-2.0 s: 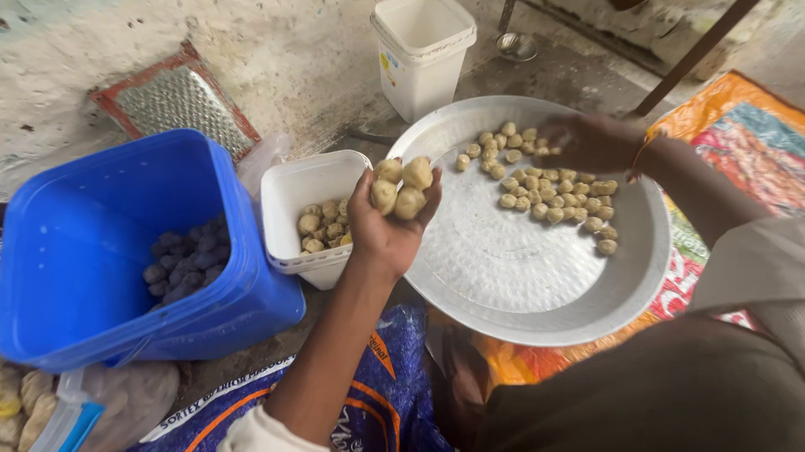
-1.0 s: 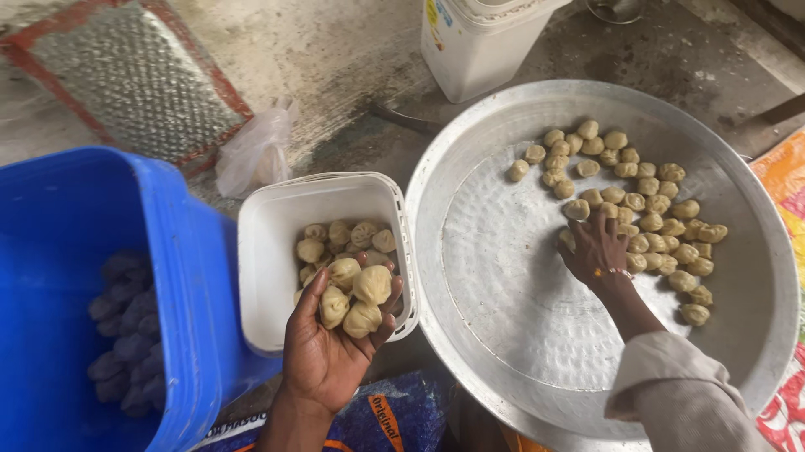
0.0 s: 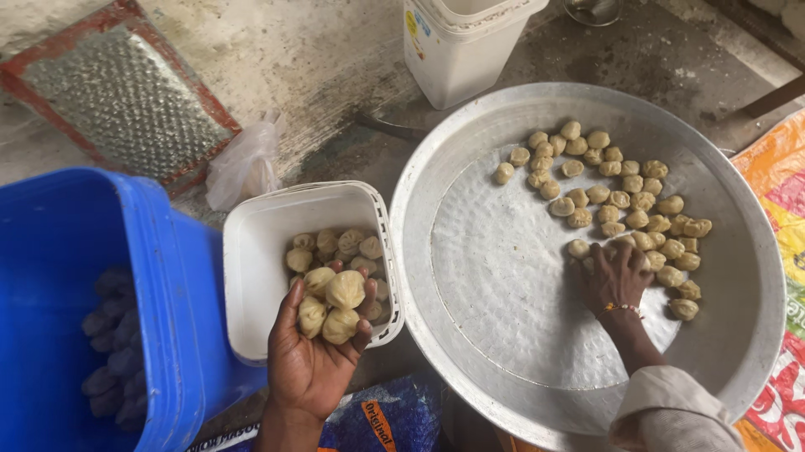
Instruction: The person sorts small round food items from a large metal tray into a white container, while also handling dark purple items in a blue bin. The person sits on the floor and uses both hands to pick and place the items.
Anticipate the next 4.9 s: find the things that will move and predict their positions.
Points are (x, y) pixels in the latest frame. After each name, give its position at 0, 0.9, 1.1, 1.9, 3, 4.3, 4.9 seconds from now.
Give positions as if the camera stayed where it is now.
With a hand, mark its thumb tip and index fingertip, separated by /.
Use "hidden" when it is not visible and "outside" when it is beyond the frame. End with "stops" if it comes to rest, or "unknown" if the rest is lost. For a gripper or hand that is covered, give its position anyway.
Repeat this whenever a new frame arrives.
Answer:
handful of round pale dumplings: (331, 304) (336, 303) (338, 297) (244, 228) (306, 201) (303, 197) (318, 212)
handful of round pale dumplings: (609, 254) (548, 277) (558, 281) (348, 214) (338, 215) hidden hidden
left hand: (295, 284)/(337, 266) (301, 284)/(340, 267) (307, 262)/(342, 251) (260, 232)/(262, 200) (310, 225)/(299, 198) (306, 217)/(293, 194) (319, 242)/(309, 208)
right hand: (574, 264)/(593, 247) (540, 274)/(548, 262) (565, 253)/(559, 250) (320, 228)/(331, 206) (337, 233)/(329, 209) (325, 246)/(325, 247) (334, 183)/(329, 204)

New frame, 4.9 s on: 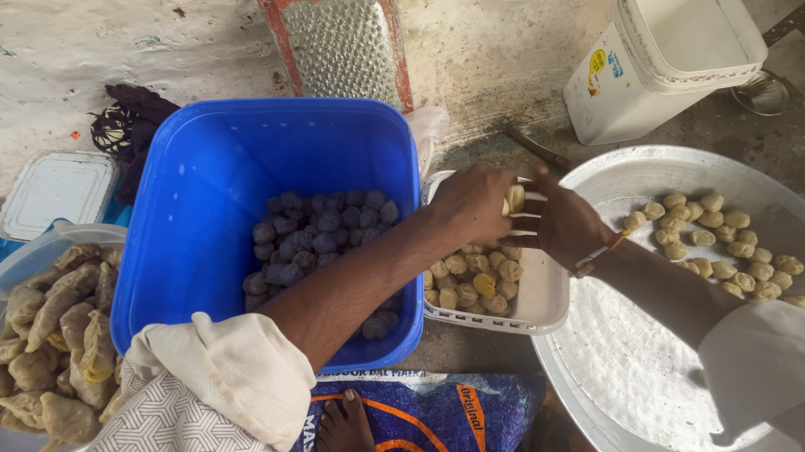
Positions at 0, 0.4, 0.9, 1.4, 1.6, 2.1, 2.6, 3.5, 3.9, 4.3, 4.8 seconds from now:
handful of round pale dumplings: (512, 200) (507, 194) (511, 174) (478, 193) (410, 139) hidden hidden hidden hidden hidden hidden
handful of round pale dumplings: hidden hidden hidden hidden hidden hidden hidden (653, 211) (632, 218) (631, 229) (622, 249)
left hand: (504, 226)/(501, 194) (528, 205)/(504, 201) (512, 196)/(508, 182) (478, 216)/(490, 185) (432, 159)/(431, 136) (311, 203)/(320, 180) (400, 211)/(399, 173) (444, 281)/(444, 260) (447, 296)/(451, 277) (437, 293)/(442, 278) (442, 298)/(444, 285)
right hand: (533, 178)/(510, 195) (522, 207)/(516, 204) (527, 205)/(522, 185) (551, 216)/(540, 209) (553, 225)/(541, 221) (553, 235)/(543, 230) (693, 306)/(697, 299) (615, 229)/(659, 195) (597, 244)/(608, 231) (596, 246)/(657, 212) (606, 259)/(634, 246)

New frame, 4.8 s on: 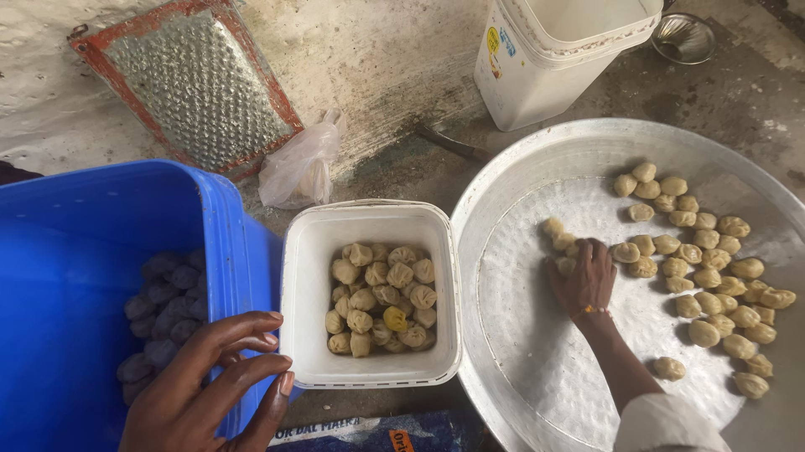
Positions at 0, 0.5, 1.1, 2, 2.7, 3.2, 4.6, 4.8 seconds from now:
handful of round pale dumplings: (565, 247) (567, 262) (570, 270) (581, 265) (575, 277) outside (400, 267) (401, 248)
round pale dumpling: hidden hidden hidden hidden hidden (304, 412) (157, 264) (170, 274)
left hand: (286, 382)/(284, 368) (286, 383)/(282, 367) (287, 379)/(285, 363) (288, 378)/(287, 361) (338, 418)/(327, 334) outside/(363, 367) (185, 266)/(183, 254) (194, 283)/(190, 265)
right hand: (549, 260)/(576, 243) (555, 271)/(577, 253) (567, 276)/(591, 261) (564, 267)/(590, 252) (592, 259)/(547, 249) outside/(347, 357) (366, 258)/(373, 248) (387, 268)/(393, 239)

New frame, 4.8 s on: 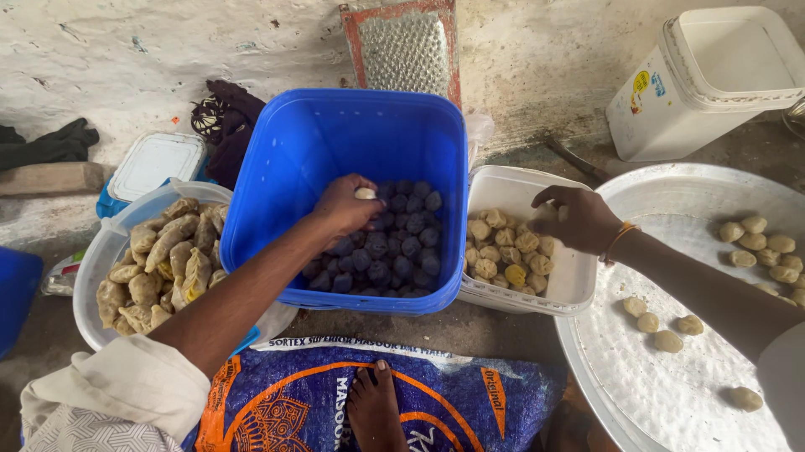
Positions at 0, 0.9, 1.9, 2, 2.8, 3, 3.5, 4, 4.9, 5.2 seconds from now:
handful of round pale dumplings: (548, 217) (521, 234) hidden hidden hidden hidden hidden hidden hidden hidden
handful of round pale dumplings: (660, 325) (660, 325) (660, 325) (660, 325) (629, 307) (644, 334) (674, 322) (543, 223) (546, 247) (567, 243)
left hand: (383, 204)/(377, 192) (357, 211)/(338, 184) (392, 246)/(381, 218) (391, 249)/(379, 222) (385, 240)/(378, 225) (388, 240)/(378, 223) (392, 234)/(381, 215) (450, 185)/(483, 213) (403, 247)/(403, 231) (407, 254)/(407, 240)
right hand: (535, 229)/(539, 210) (515, 250)/(507, 225) (726, 382)/(741, 370) (721, 369)/(738, 361) (611, 308)/(623, 302) (632, 331)/(646, 325) (661, 299)/(670, 305) (518, 250)/(521, 209) (523, 206)/(532, 205) (547, 212)/(554, 203)

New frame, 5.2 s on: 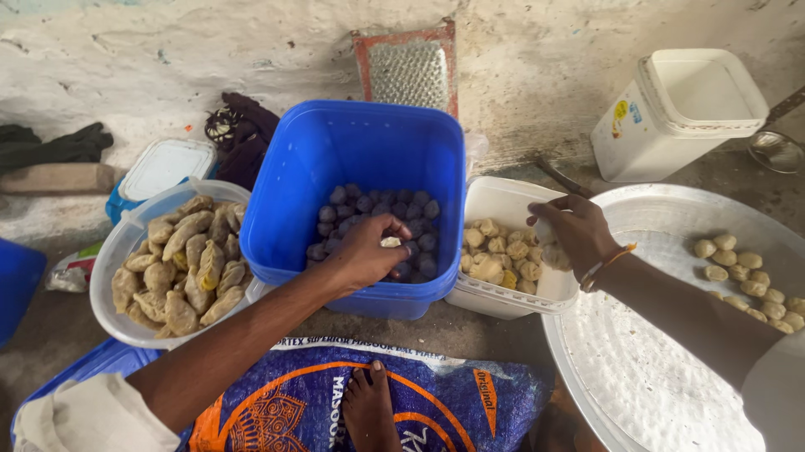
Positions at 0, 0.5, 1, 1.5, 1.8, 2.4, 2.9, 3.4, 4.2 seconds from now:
handful of round pale dumplings: (551, 245) (556, 267) (559, 272) (561, 273) (558, 267) (579, 263) (558, 262) hidden hidden
round pale dumpling: (390, 242) (395, 251) (398, 251) (397, 252) (395, 251) (397, 247) (396, 249) (395, 251) (363, 227)
left hand: (409, 251)/(408, 240) (411, 261)/(409, 247) (412, 262)/(409, 249) (412, 262)/(408, 250) (410, 263)/(406, 251) (410, 258)/(406, 247) (410, 260)/(407, 250) (410, 260)/(407, 250) (377, 236)/(368, 215)
right hand: (533, 217)/(540, 210) (544, 234)/(535, 248) (541, 238)/(534, 254) (546, 238)/(538, 257) (554, 234)/(547, 256) (561, 218)/(546, 246) (545, 239)/(532, 245) (530, 195)/(527, 216) (592, 231)/(581, 237)

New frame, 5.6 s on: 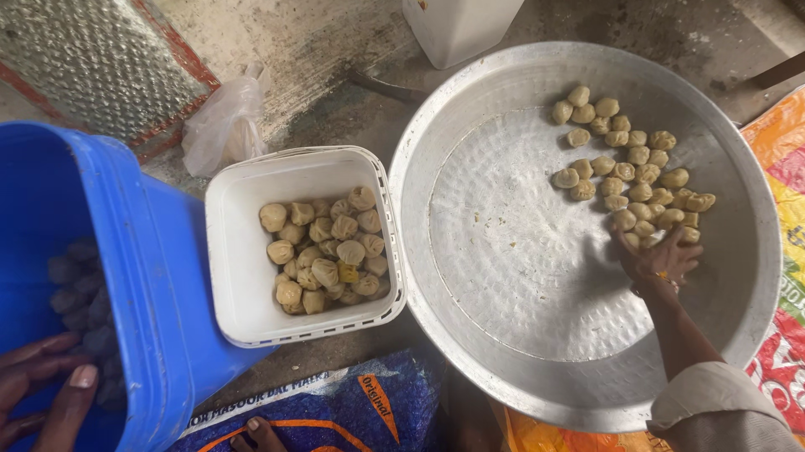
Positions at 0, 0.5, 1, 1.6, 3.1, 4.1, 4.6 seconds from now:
handful of round pale dumplings: (646, 235) (609, 246) (575, 266) outside (330, 362) (367, 249) (310, 262)
pair of round pale dumplings: hidden hidden hidden hidden (160, 391) (37, 350) (45, 353)
left hand: (87, 372)/(66, 343) (96, 368)/(81, 356) (85, 361)/(67, 341) outside (121, 356)/(195, 358) (19, 328)/(64, 321) (24, 331)/(75, 326)
right hand: (607, 230)/(674, 222) (584, 244)/(608, 220) (570, 240)/(564, 239) outside/(275, 440) (295, 321)/(291, 314) (332, 203)/(333, 228) (266, 246)/(296, 241)

